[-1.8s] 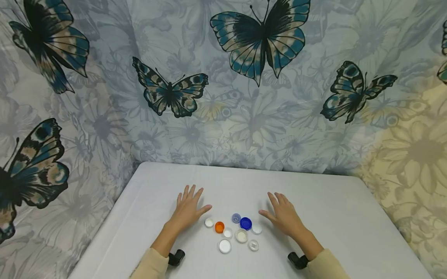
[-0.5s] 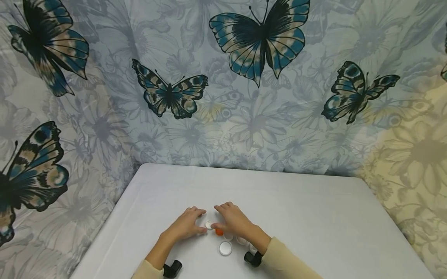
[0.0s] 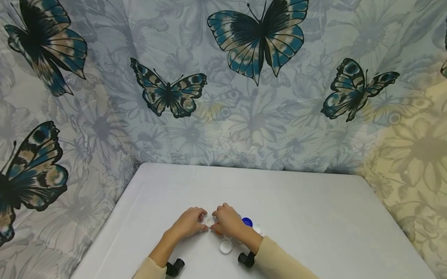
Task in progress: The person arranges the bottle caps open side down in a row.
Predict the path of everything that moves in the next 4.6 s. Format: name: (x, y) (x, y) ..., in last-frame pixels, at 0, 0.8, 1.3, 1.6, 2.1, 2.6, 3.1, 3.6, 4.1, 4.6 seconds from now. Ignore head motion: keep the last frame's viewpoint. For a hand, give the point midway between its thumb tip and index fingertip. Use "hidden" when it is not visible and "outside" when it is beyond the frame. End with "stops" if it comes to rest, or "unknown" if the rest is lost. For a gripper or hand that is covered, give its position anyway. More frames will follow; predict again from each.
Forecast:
white bottle cap with green print: (210, 223) (210, 221) (223, 209) (232, 206) (234, 204) (234, 203) (234, 202) (235, 205) (235, 206) (229, 202)
left hand: (213, 223) (214, 224) (227, 212) (237, 207) (239, 206) (239, 205) (239, 203) (239, 204) (240, 209) (235, 205)
right hand: (218, 224) (217, 223) (228, 213) (237, 209) (241, 206) (243, 208) (243, 205) (242, 207) (241, 209) (235, 205)

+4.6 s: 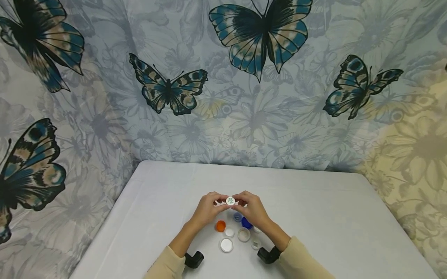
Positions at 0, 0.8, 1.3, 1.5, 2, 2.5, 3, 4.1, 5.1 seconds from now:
white bottle cap with green print: (230, 201) (207, 188) (197, 188) stops
orange bottle cap: (220, 226) (220, 226) (220, 226) (220, 226) (220, 226) (220, 226) (220, 226) (220, 223) (240, 203)
left hand: (236, 204) (212, 190) (202, 190) (200, 190) (197, 190) (205, 198) (219, 220) (223, 225) (245, 204)
right hand: (236, 203) (213, 191) (203, 192) (202, 192) (205, 188) (215, 191) (224, 215) (226, 225) (248, 205)

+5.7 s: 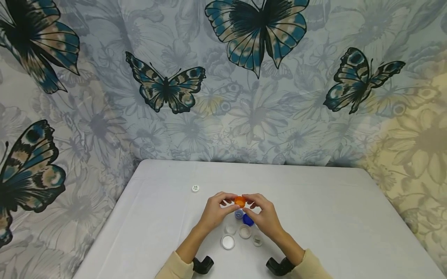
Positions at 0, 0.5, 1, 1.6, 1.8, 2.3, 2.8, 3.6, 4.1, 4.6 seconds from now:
orange bottle cap: (240, 201) (240, 201) (240, 201) (240, 202) (240, 203) (241, 205) (241, 205) (240, 205) (238, 204) (232, 196)
left hand: (245, 202) (245, 202) (244, 202) (245, 204) (245, 203) (246, 206) (246, 206) (245, 207) (243, 206) (237, 198)
right hand: (248, 204) (249, 205) (250, 205) (250, 202) (249, 204) (249, 206) (249, 207) (247, 207) (245, 207) (239, 198)

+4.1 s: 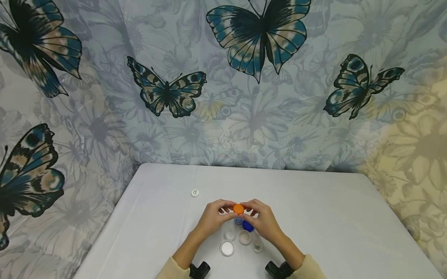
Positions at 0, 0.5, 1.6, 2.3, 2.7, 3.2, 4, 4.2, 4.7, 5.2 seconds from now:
orange bottle cap: (238, 209) (232, 201) (206, 185) (203, 190) stops
left hand: (243, 211) (237, 203) (211, 187) (207, 192) (207, 190) (214, 196) (228, 223) (231, 229) (234, 236) (235, 238)
right hand: (245, 212) (239, 203) (213, 187) (210, 193) (212, 190) (221, 190) (238, 223) (240, 232) (242, 235) (240, 238)

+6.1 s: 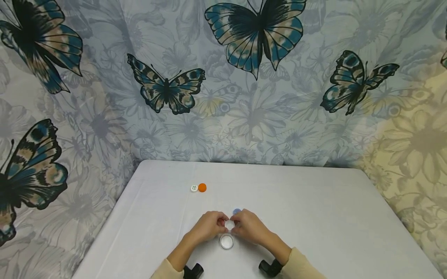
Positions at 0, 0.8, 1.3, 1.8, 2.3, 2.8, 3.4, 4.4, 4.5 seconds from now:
small plain white bottle cap: (229, 225) (236, 208) (237, 203) (236, 202) (236, 202) (236, 201) (238, 205) (234, 201) (232, 199)
left hand: (234, 228) (241, 209) (242, 205) (241, 203) (241, 203) (240, 203) (243, 206) (238, 202) (236, 201)
right hand: (238, 228) (243, 210) (247, 206) (247, 206) (247, 205) (246, 206) (246, 207) (240, 203) (238, 201)

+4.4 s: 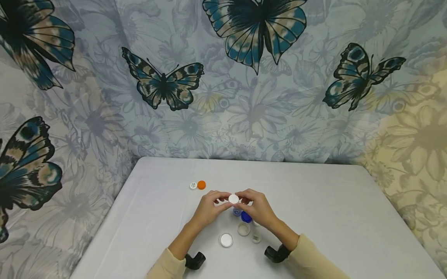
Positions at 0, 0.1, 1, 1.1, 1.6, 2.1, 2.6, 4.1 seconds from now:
small plain white bottle cap: (233, 199) (232, 198) (212, 175) (210, 175) (209, 181) (210, 184) hidden (210, 185)
left hand: (238, 201) (236, 199) (217, 177) (215, 178) (214, 183) (214, 185) (221, 187) (242, 213)
right hand: (240, 201) (238, 200) (219, 177) (217, 178) (216, 184) (219, 185) (233, 180) (245, 215)

